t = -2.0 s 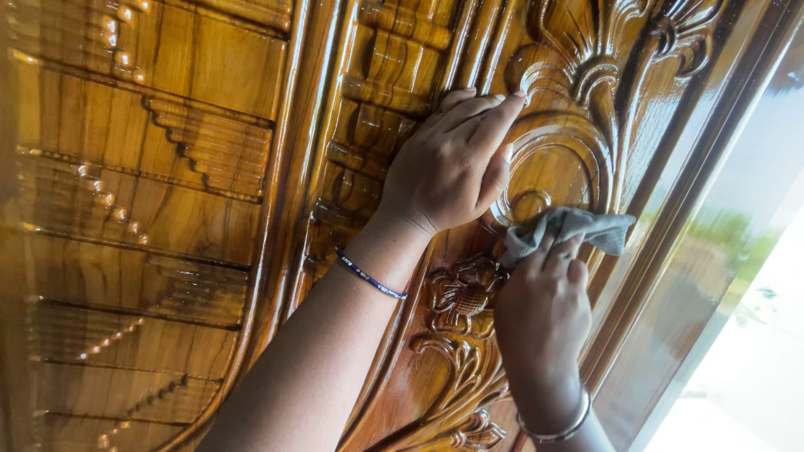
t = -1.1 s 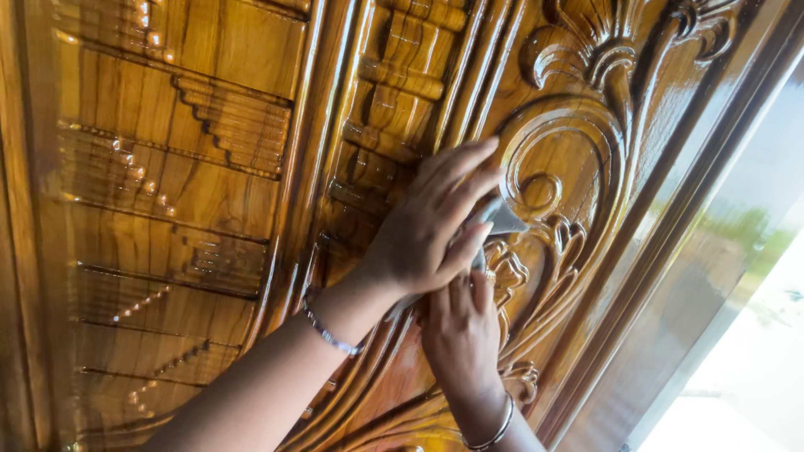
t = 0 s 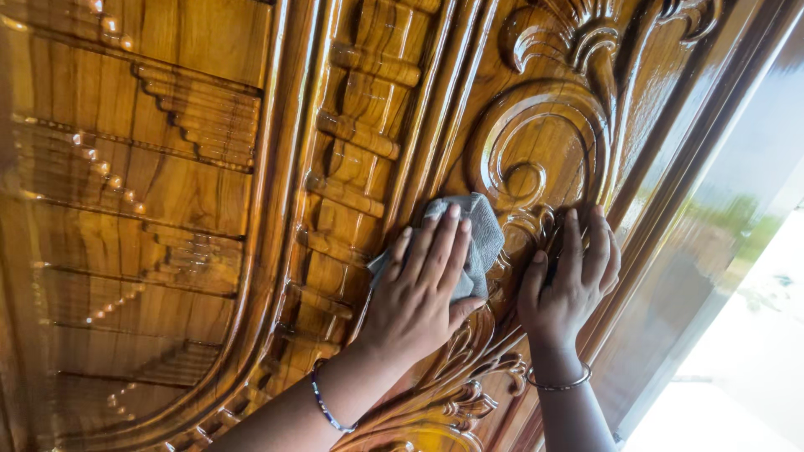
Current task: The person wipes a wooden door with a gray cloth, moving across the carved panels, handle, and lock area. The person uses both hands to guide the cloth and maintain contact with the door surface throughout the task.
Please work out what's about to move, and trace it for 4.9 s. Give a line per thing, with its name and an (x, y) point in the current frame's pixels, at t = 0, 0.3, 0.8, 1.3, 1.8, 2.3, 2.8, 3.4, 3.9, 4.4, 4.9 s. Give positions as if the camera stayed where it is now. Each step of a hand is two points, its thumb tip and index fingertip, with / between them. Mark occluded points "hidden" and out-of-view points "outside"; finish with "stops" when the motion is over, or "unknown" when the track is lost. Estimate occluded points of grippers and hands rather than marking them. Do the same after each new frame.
gray cloth: (452, 245) (458, 329) (532, 268) (456, 307) (467, 330) (428, 308) (406, 385) (427, 394) (497, 308) (399, 285) (316, 372)
left hand: (476, 284)/(461, 221) (471, 359)/(476, 313) (534, 299)/(549, 261) (471, 327)/(473, 289) (485, 365)/(486, 328) (438, 334)/(438, 296) (429, 415)/(435, 379) (440, 431)/(453, 393) (509, 339)/(523, 304) (408, 293)/(413, 260) (335, 383)/(328, 343)
right hand: (545, 253)/(572, 214) (563, 266)/(581, 218) (616, 291)/(616, 228) (614, 293)/(615, 231) (582, 291)/(595, 238) (528, 278)/(548, 239) (534, 280)/(549, 238) (534, 288)/(548, 243) (571, 315)/(548, 259) (526, 302)/(535, 262) (522, 299)/(538, 264)

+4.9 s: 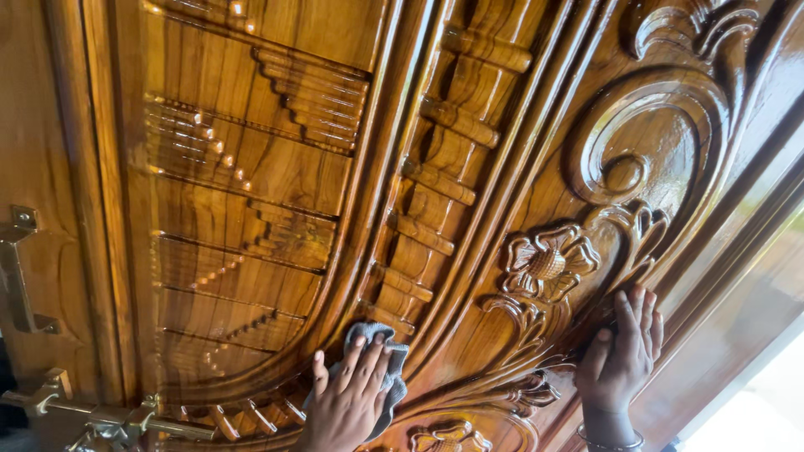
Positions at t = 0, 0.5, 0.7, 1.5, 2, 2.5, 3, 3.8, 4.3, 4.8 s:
gray cloth: (371, 370) (380, 310) (336, 371) (246, 341) (251, 345) (219, 348) (216, 334) (182, 329) (260, 342) (127, 295)
left hand: (389, 384)/(385, 343) (388, 329)/(399, 287) (343, 398)/(355, 358) (254, 352)/(257, 318) (258, 362)/(257, 329) (233, 360)/(223, 326) (236, 337)/(225, 309) (147, 365)/(157, 320) (80, 292)/(71, 262) (50, 292)/(22, 258)
right hand: (608, 326)/(626, 290) (411, 315)/(446, 255) (406, 310)/(441, 256) (391, 298)/(439, 263) (385, 299)/(438, 266) (385, 299)/(436, 268) (382, 299)/(432, 266) (168, 362)/(195, 326) (248, 348)/(272, 314) (101, 333)/(118, 292)

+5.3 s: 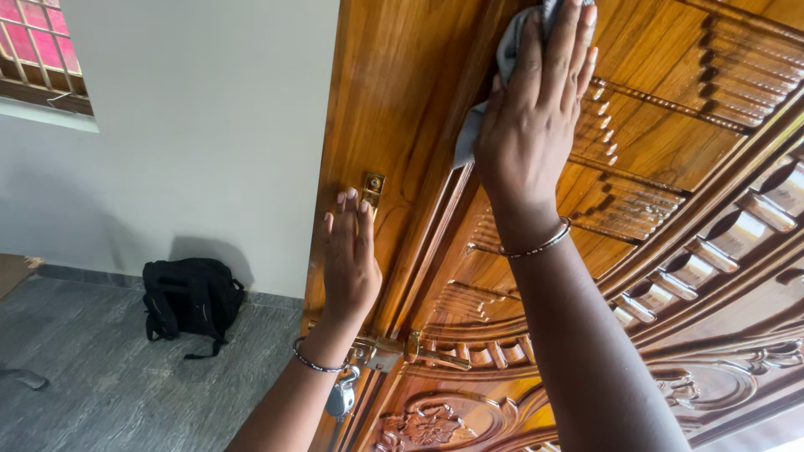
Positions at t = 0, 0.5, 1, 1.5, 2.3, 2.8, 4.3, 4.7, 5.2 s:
gray cloth: (515, 63) (389, 254) (366, 208) (373, 260) (369, 301) (382, 313) (657, 270) (562, 338) (566, 340)
left hand: (360, 235)/(363, 202) (365, 245)/(349, 206) (364, 274)/(316, 239) (352, 265)/(351, 250) (340, 274)/(343, 248) (367, 313)/(354, 280) (549, 282)/(556, 240) (560, 279)/(564, 239) (559, 282)/(559, 241)
right hand: (500, 92)/(520, 38) (399, 290)/(386, 263) (374, 231)/(367, 198) (400, 265)/(382, 243) (359, 332)/(343, 320) (400, 340)/(382, 325) (610, 282)/(658, 266) (533, 340)/(584, 326) (552, 338)/(578, 310)

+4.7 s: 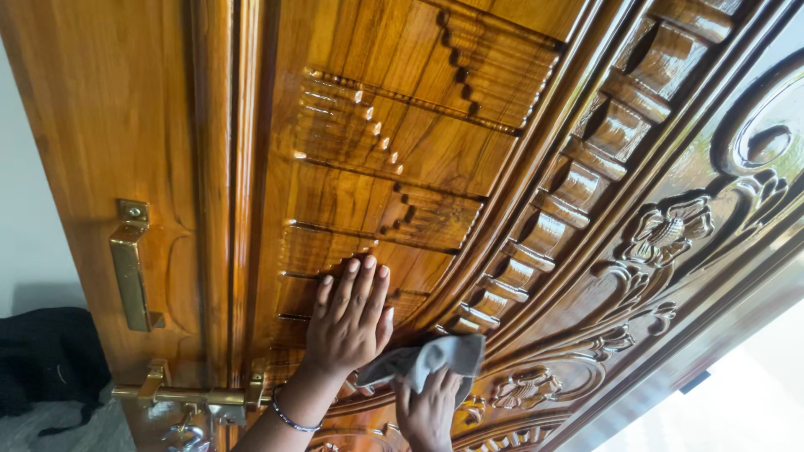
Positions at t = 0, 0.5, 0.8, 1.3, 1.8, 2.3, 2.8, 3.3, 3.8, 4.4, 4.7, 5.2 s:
gray cloth: (430, 360) (425, 364) (572, 308) (455, 360) (570, 253) (591, 340) (715, 264) (743, 291) (643, 306) (762, 214) (741, 250) (577, 386)
left hand: (388, 308)/(384, 266) (389, 311)/(382, 268) (387, 312)/(379, 270) (408, 326)/(384, 279) (414, 339)/(397, 298) (438, 361)/(403, 318) (632, 272)/(620, 213) (623, 281)/(617, 227) (620, 281)/(609, 224) (603, 284)/(595, 233) (603, 278)/(597, 227) (610, 278)/(607, 225)
right hand: (400, 367)/(452, 343) (414, 364)/(433, 331) (554, 300)/(599, 288) (445, 370)/(454, 337) (551, 275)/(580, 240) (597, 369)/(593, 339) (672, 277)/(701, 234) (706, 294)/(744, 262) (611, 304)/(613, 270) (733, 232)/(733, 190) (714, 271)/(751, 221) (545, 388)/(571, 358)

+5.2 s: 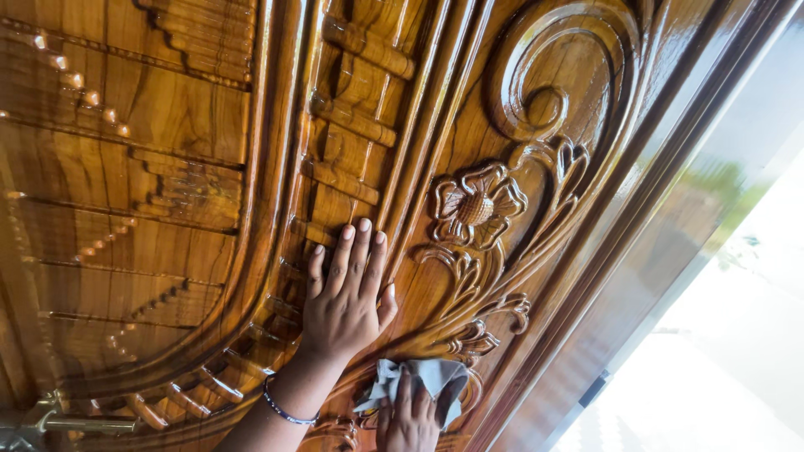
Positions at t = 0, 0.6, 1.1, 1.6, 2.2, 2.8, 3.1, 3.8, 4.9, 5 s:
gray cloth: (417, 387) (409, 339) (429, 335) (337, 340) (302, 314) (278, 388) (331, 321) (308, 354) (414, 378) (413, 385)
left hand: (386, 281)/(376, 232) (391, 295)/(374, 239) (349, 342)/(337, 300) (346, 407)/(334, 354) (294, 331)/(286, 305) (305, 399)/(293, 372) (355, 334)/(336, 303) (317, 358)/(313, 332) (430, 391)/(436, 374) (425, 403)/(430, 384)
right hand: (389, 391)/(413, 361) (367, 353)/(383, 315) (400, 356)/(406, 322) (375, 356)/(339, 319) (375, 337)/(391, 303) (376, 338)/(395, 305) (375, 341)/(396, 306) (381, 338)/(401, 299) (468, 314)/(496, 276) (470, 318)/(496, 280)

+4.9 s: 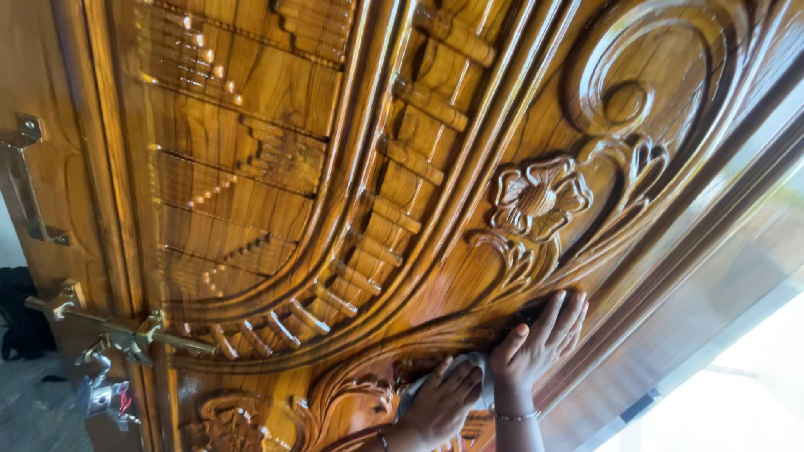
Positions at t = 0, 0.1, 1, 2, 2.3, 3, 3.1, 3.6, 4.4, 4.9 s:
gray cloth: (452, 383) (449, 390) (419, 332) (499, 249) (571, 215) (533, 248) (551, 236) (518, 208) (630, 123) (479, 221)
left hand: (466, 401)/(476, 385) (459, 412)/(467, 394) (428, 342)/(435, 320) (535, 267)/(516, 233) (603, 241)/(621, 186) (557, 287)/(583, 234) (580, 262)/(604, 203) (563, 227)/(558, 164) (684, 147)/(706, 64) (504, 232)/(535, 183)
right hand: (525, 324)/(563, 291) (526, 329)/(563, 295) (528, 328)/(566, 297) (518, 319)/(561, 294) (520, 322)/(564, 297) (526, 335)/(582, 308) (527, 335)/(580, 307) (525, 333)/(574, 313) (658, 289)/(702, 242) (650, 266)/(716, 236)

